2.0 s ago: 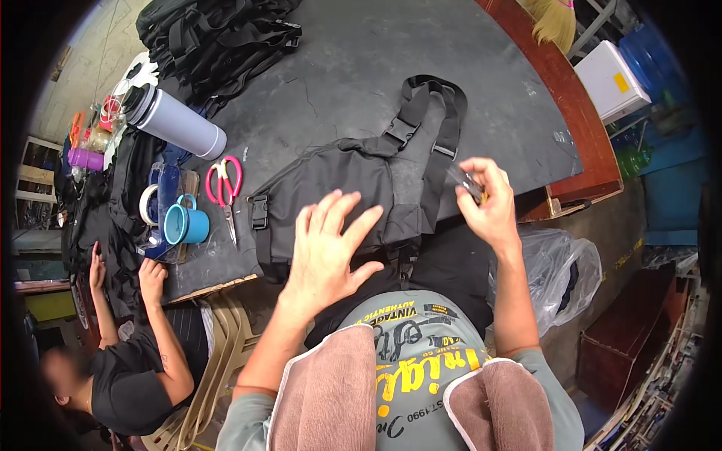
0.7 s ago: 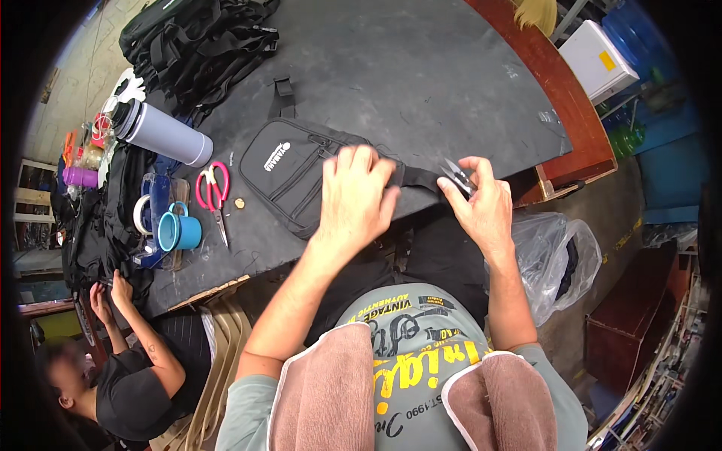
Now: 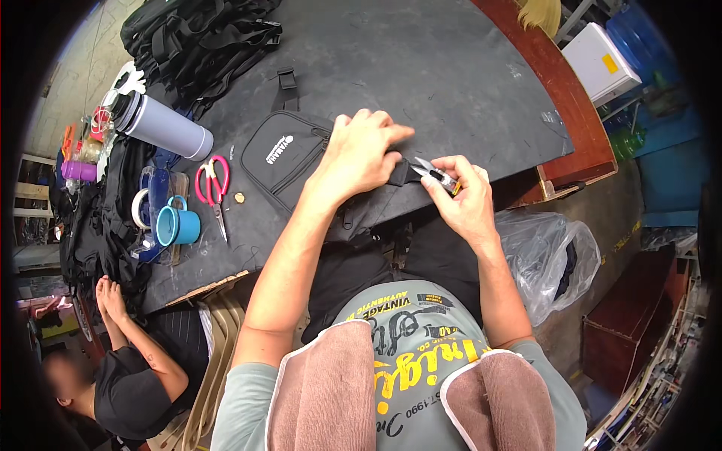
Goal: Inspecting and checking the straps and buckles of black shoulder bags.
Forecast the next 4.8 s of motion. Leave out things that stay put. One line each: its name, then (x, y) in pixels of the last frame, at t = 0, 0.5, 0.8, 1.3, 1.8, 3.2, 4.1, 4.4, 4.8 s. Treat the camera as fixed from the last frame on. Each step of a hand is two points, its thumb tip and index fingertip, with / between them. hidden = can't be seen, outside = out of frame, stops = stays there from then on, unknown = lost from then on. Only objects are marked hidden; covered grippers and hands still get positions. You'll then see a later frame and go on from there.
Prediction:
black Yamaha shoulder bag with black zippers: (305, 167) (307, 166) (306, 167) (283, 162) (311, 166) (312, 166) (322, 141) stops
small thread snips: (437, 175) (436, 167) (428, 168) (433, 169) (430, 203) (426, 193) (455, 174) (456, 176) (436, 188)
left hand: (395, 152)/(398, 145) (393, 154)/(392, 151) (395, 159)/(393, 155) (354, 142)/(348, 137) (387, 204)/(380, 198) (378, 195)/(376, 194) (407, 171)/(407, 167) (399, 164)/(399, 160) (402, 174)/(404, 165)
right hand: (427, 181)/(437, 167) (431, 173)/(436, 160) (418, 172)/(426, 163) (422, 173)/(430, 161) (417, 207)/(430, 193) (415, 198)/(428, 186) (446, 174)/(459, 170) (442, 178)/(460, 167) (424, 186)/(440, 186)

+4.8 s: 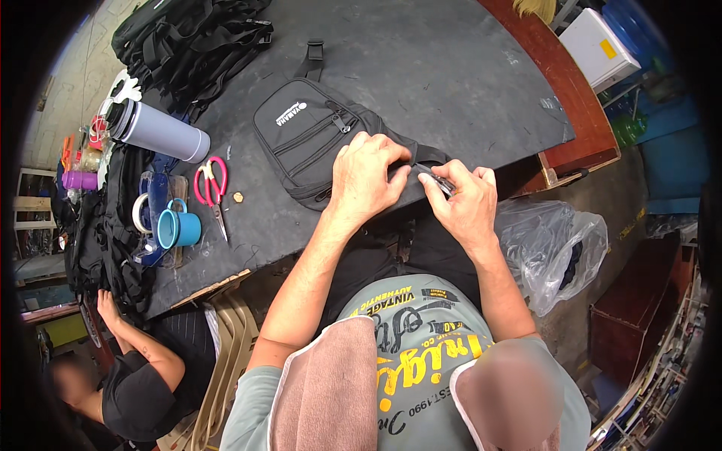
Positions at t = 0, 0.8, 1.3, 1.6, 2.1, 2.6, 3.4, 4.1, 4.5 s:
black Yamaha shoulder bag with black zippers: (318, 138) (313, 123) (342, 86) (340, 92) stops
small thread snips: (435, 179) (446, 169) (488, 81) (486, 128) (401, 150) (416, 160) (403, 165) (394, 169) (381, 172)
left hand: (400, 166)/(402, 157) (377, 161)/(367, 149) (366, 113)/(352, 108) (355, 151)/(354, 142) (372, 171)/(365, 149) (365, 170)/(361, 169) (356, 169)/(357, 168) (348, 175)/(343, 172) (344, 173)/(342, 172)
right hand: (423, 177)/(439, 177) (425, 174)/(446, 163) (486, 80)/(496, 78) (462, 124)/(480, 129) (390, 158)/(400, 165) (404, 168)/(416, 151) (393, 172)/(403, 162) (382, 177)/(391, 163) (372, 179)/(379, 167)

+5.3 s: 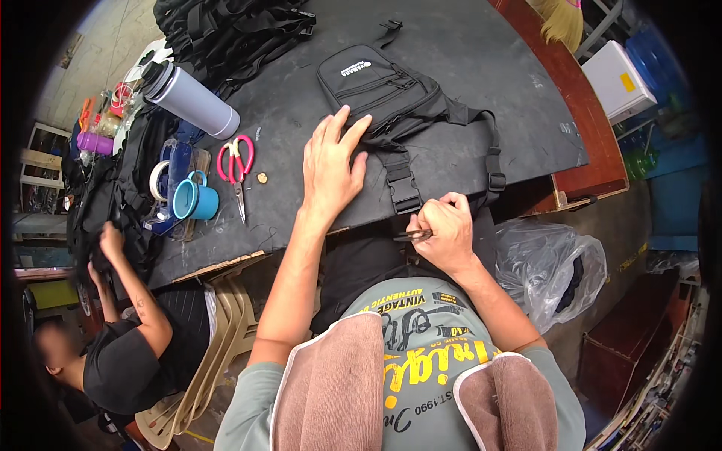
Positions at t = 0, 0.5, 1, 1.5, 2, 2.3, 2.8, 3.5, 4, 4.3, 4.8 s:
black Yamaha shoulder bag with black zippers: (380, 92) (364, 148) (350, 124) (361, 134) (362, 134) (364, 136) (365, 134) (383, 146) (388, 148) (388, 147) (395, 136)
small thread snips: (415, 235) (510, 195) (510, 207) (446, 172) (462, 175) (459, 180) (475, 174) (500, 179) (515, 201) (488, 212) (556, 146)
left hand: (360, 153)/(366, 124) (385, 74)/(375, 72) (426, 122)/(433, 108) (418, 182)/(412, 142) (421, 177)/(419, 172) (420, 181)/(416, 178) (377, 174)/(385, 181) (299, 221)/(290, 197) (327, 256)/(326, 252) (367, 266)/(371, 232) (379, 162)/(346, 96)
right hand: (411, 222)/(426, 227) (489, 225)/(498, 216) (488, 205)/(487, 204) (436, 175)/(446, 171) (447, 181)/(460, 170) (446, 187)/(455, 169) (449, 181)/(462, 156) (486, 175)/(494, 175) (482, 201)/(509, 214) (452, 222)/(482, 225) (521, 129)/(536, 154)

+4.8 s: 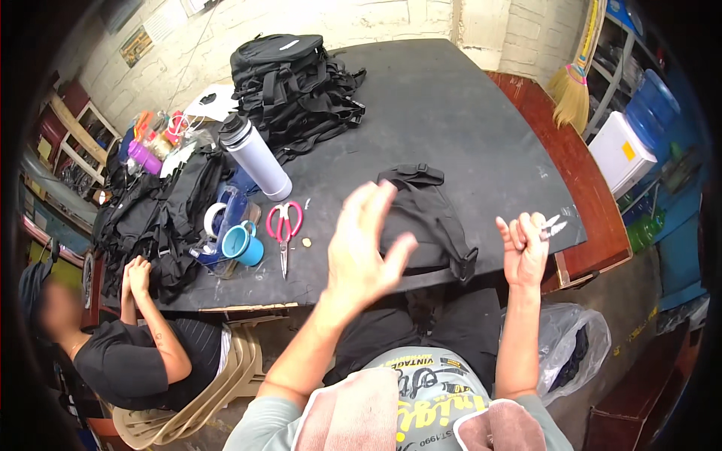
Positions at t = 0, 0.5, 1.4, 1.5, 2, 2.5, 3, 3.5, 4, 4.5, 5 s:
black Yamaha shoulder bag with black zippers: (423, 223) (426, 226) (276, 49) (271, 48) (276, 51) (276, 51) (276, 51) (276, 51) (276, 51) (276, 51) hidden
black Yamaha shoulder bag with silver zippers: hidden hidden hidden hidden hidden hidden hidden hidden (574, 358) (673, 267) (470, 231)
small thread snips: (551, 228) (544, 249) (546, 252) (546, 252) hidden hidden hidden hidden hidden hidden (503, 289)
large clear plastic bag: (570, 347) (570, 347) (570, 347) (570, 347) (545, 346) (542, 348) (543, 353) (545, 352) (542, 349) (550, 326) (550, 326)
left hand: (408, 242)/(390, 188) (413, 287)/(427, 259) (235, 65)/(234, 69) (236, 69)/(234, 72) (342, 123)/(351, 98) (422, 276)/(425, 263) (424, 273)/(426, 262) (426, 275)/(427, 262) (427, 277)/(430, 263) (427, 274)/(430, 253) (400, 277)/(404, 262)
right hand: (522, 217)/(535, 237) (519, 239)/(531, 256) (522, 244)/(533, 260) (523, 242)/(532, 260) (587, 343)/(582, 346) (549, 329)/(546, 328) (518, 368)/(525, 370) (526, 356)/(522, 358) (564, 345)/(560, 350) (654, 284)/(654, 289) (484, 274)/(486, 280)

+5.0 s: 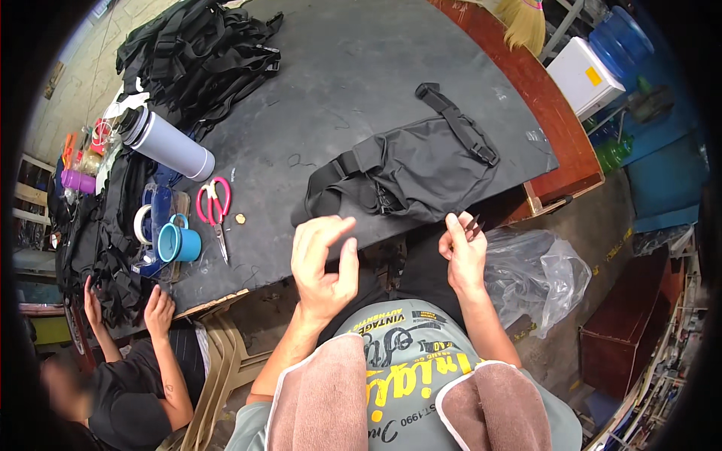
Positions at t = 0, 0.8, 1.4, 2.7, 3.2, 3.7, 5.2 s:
black Yamaha shoulder bag with silver zippers: (423, 167) (414, 179) (395, 230) (392, 235) (390, 223) (388, 226) (395, 146)
small thread snips: (472, 228) (456, 198) (367, 179) (364, 186) (371, 175) (377, 165) (445, 185)
left hand: (346, 239)/(346, 222) (355, 196)/(344, 198) (330, 189)/(326, 190) (334, 188)/(333, 189) (353, 155)/(347, 148) (343, 140)/(344, 140) (331, 176)/(323, 186)
right hand: (447, 213)/(451, 219) (448, 196)/(447, 189) (367, 189)/(371, 173) (355, 187)/(360, 178) (383, 157)/(379, 152) (365, 165)/(372, 161) (423, 190)/(438, 165)

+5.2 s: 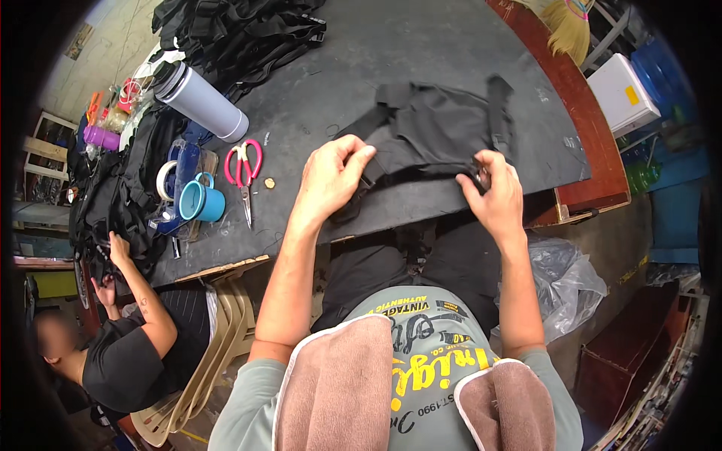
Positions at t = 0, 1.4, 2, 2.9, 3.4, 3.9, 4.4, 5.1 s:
black Yamaha shoulder bag with silver zippers: (438, 130) (442, 128) (442, 123) (442, 124) (441, 128) (357, 115) (362, 169) (347, 197)
small thread snips: (482, 176) (413, 191) (402, 177) (389, 171) (468, 171) (448, 200) (455, 237) (463, 189)
left hand: (369, 150)/(360, 160) (370, 180)/(364, 175) (359, 170)/(353, 167) (365, 175)/(362, 175) (335, 227)/(333, 203) outside (454, 174)/(466, 150) (439, 184)/(443, 168)
right hand: (460, 178)/(478, 156) (398, 190)/(408, 181) (387, 178)/(397, 162) (384, 175)/(393, 166) (456, 174)/(464, 156) (413, 193)/(413, 190) (440, 236)/(440, 231) (451, 187)/(456, 185)

